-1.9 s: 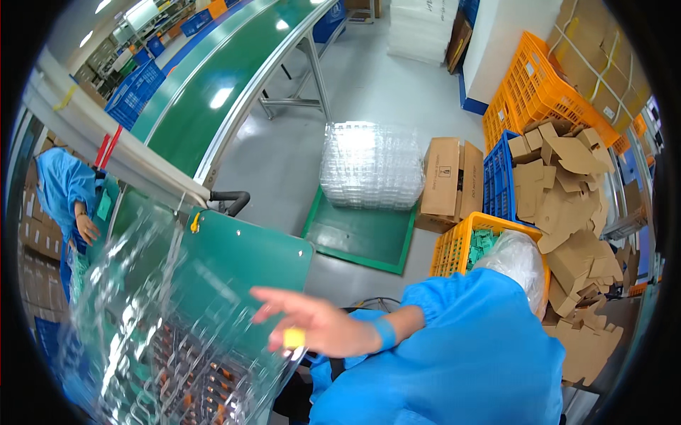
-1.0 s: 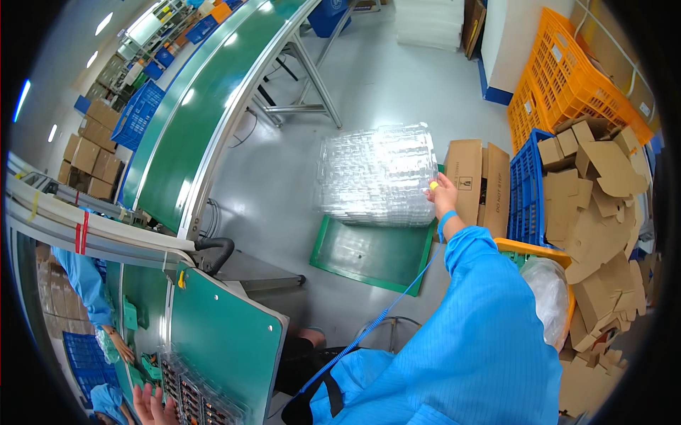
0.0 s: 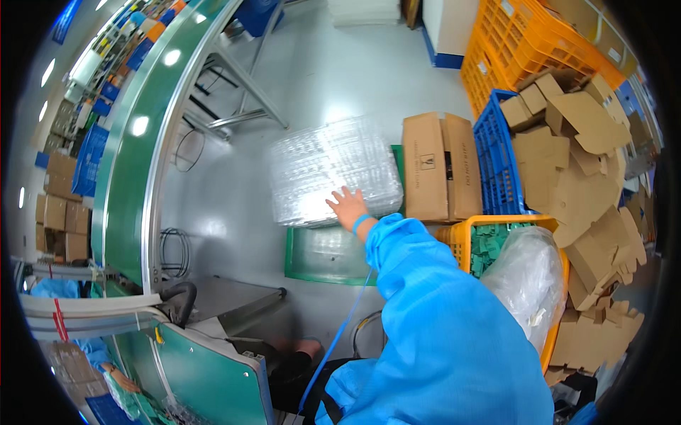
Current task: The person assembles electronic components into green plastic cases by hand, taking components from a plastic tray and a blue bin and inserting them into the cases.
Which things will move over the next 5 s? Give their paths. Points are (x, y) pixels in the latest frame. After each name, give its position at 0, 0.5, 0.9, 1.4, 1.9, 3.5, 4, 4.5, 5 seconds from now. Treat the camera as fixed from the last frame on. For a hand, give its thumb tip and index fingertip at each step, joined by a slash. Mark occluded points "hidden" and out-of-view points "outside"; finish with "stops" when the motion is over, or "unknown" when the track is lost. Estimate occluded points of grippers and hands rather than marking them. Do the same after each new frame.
empty clear plastic tray: (334, 170) (333, 173) (323, 179) (323, 179) hidden hidden hidden hidden hidden
right hand: (339, 212)/(328, 201) (348, 209)/(332, 200) (342, 217)/(328, 200) (202, 413)/(190, 413) outside outside outside outside outside

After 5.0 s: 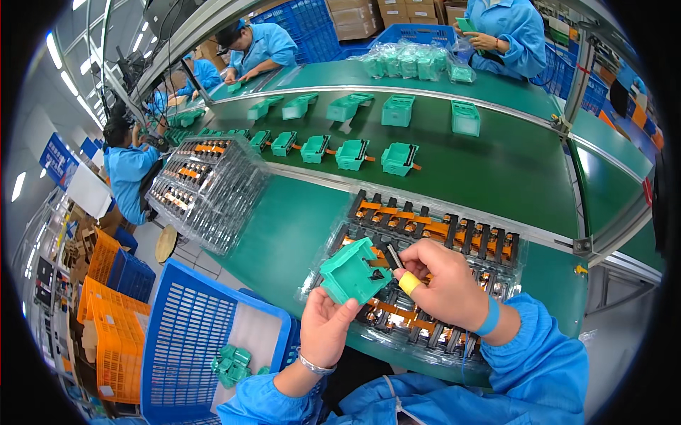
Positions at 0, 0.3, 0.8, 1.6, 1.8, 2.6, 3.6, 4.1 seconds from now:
green plastic case: (354, 273) (362, 278) (364, 284) (450, 162) (451, 169) (417, 167) stops
green plastic case: hidden hidden hidden hidden hidden hidden (271, 386) (230, 373)
black component with orange ribbon: (393, 259) (390, 262) (390, 270) (466, 159) (463, 165) (433, 161) stops
black component with orange ribbon: hidden hidden hidden hidden hidden (516, 248) (548, 204) (509, 258)
left hand: (352, 302)/(343, 283) (364, 309)/(349, 290) (366, 316)/(348, 299) (354, 305)/(339, 278) (332, 297)/(317, 274) (239, 288)/(228, 273) (284, 392)/(269, 380) (234, 379)/(231, 374)
right hand: (400, 276)/(405, 264) (399, 278)/(405, 266) (395, 284)/(397, 271) (466, 162)/(470, 164) (459, 164)/(463, 167) (526, 239)/(515, 240) (545, 215)/(544, 205) (506, 259)/(506, 260)

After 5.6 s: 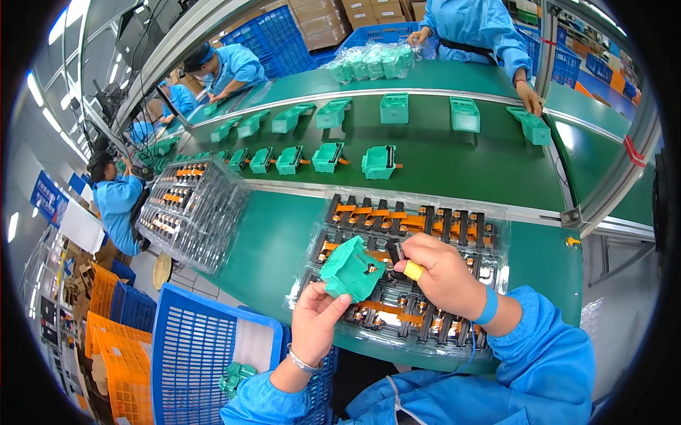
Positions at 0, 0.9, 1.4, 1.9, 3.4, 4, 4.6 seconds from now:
green plastic case: (352, 270) (370, 283) (378, 287) (438, 167) (381, 174) stops
green plastic case: hidden hidden hidden hidden (270, 405) (273, 408) (184, 368)
black component with orange ribbon: (397, 254) (390, 266) (396, 273) (452, 162) (393, 168) stops
black component with orange ribbon: hidden hidden hidden hidden (511, 172) (500, 212) (470, 248)
left hand: (344, 297)/(338, 286) (360, 313)/(350, 298) (364, 314)/(357, 300) (334, 293)/(322, 272) (274, 411)/(258, 405) (281, 411)/(266, 403) (179, 377)/(179, 362)
right hand: (399, 269)/(398, 256) (396, 276)/(396, 261) (397, 284)/(398, 274) (450, 162)/(454, 164) (519, 173)/(511, 170) (506, 214)/(500, 208) (475, 244)/(467, 242)

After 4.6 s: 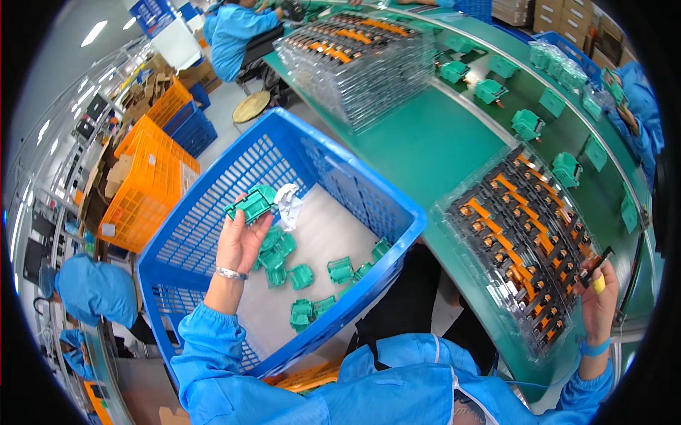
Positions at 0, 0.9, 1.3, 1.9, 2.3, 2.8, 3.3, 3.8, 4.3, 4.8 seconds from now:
green plastic case: (252, 204) (276, 229) (253, 238) (439, 239) (538, 261) (535, 259) (542, 273) (557, 266) (585, 197) (582, 180)
black component with orange ribbon: (596, 267) (328, 209) (329, 183) (501, 231) (608, 264) (584, 268) (569, 275) (577, 270) (594, 203) (592, 186)
crumpled white paper scrap: (287, 204) (328, 228) (334, 223) stops
left hand: (240, 212)/(249, 195) (247, 231)/(282, 224) (232, 246)/(249, 232) (440, 256)/(442, 196) (524, 268)/(526, 263) (523, 287)/(521, 267) (524, 297)/(525, 276) (531, 292)/(536, 264) (281, 209)/(271, 193) (248, 248)/(243, 241)
right hand: (603, 266)/(594, 261) (331, 216)/(331, 213) (329, 189)/(331, 188) (495, 247)/(480, 245) (592, 270)/(591, 261) (570, 283)/(573, 278) (557, 282)/(561, 274) (569, 276)/(571, 270) (588, 203)/(590, 206) (595, 222)/(596, 217)

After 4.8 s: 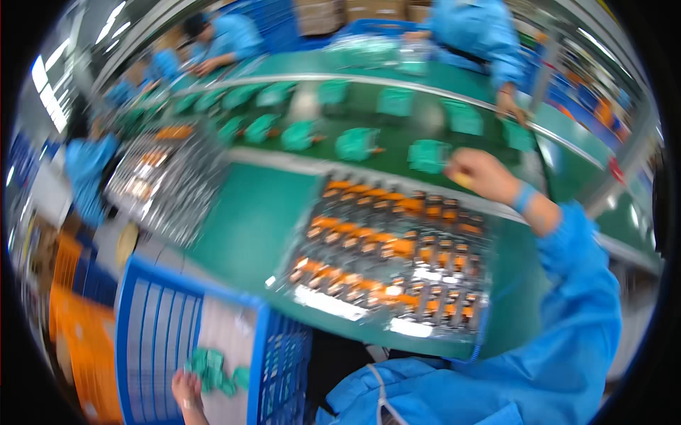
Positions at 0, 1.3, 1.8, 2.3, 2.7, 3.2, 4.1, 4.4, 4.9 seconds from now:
green plastic case: hidden (249, 382) (200, 329) (328, 279) (351, 285) (359, 294) (454, 160) (444, 162) (423, 159)
black component with orange ribbon: hidden (500, 207) (463, 242) (428, 281) (398, 274) (389, 276) (473, 159) (458, 160) (436, 155)
left hand: (183, 383)/(177, 378) (245, 375)/(245, 372) (201, 342)/(198, 328) (335, 306)/(324, 280) (361, 307)/(348, 287) (367, 316)/(355, 295) (348, 312)/(329, 285) (326, 302)/(310, 283) (241, 292)/(229, 277)
right hand: (452, 176)/(450, 171) (511, 199)/(508, 193) (469, 236)/(467, 233) (431, 291)/(432, 269) (405, 289)/(409, 275) (397, 289)/(396, 277) (469, 168)/(471, 167) (456, 159)/(457, 162) (476, 212)/(470, 208)

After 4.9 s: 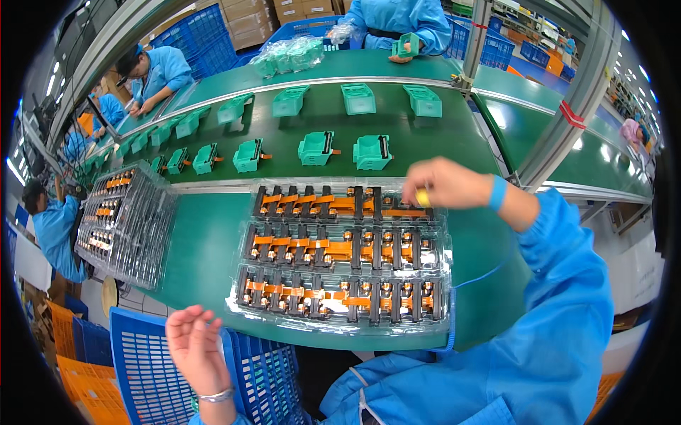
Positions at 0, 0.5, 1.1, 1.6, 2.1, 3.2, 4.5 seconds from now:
green plastic case: (261, 375) (261, 375) (263, 372) (196, 371) (240, 316) (324, 301) (394, 153)
black component with orange ribbon: hidden (412, 240) (403, 235) (391, 257) (362, 285) (345, 282) (407, 149)
left hand: (198, 323)/(186, 312) (217, 415)/(212, 414) (275, 386)/(261, 369) (200, 384)/(200, 368) (242, 352)/(231, 306) (336, 335)/(309, 290) (169, 357)/(154, 343)
right hand: (416, 198)/(408, 195) (435, 226)/(425, 224) (412, 227)/(416, 223) (406, 247)/(408, 243) (375, 284)/(375, 267) (354, 288)/(353, 277) (404, 148)/(407, 151)

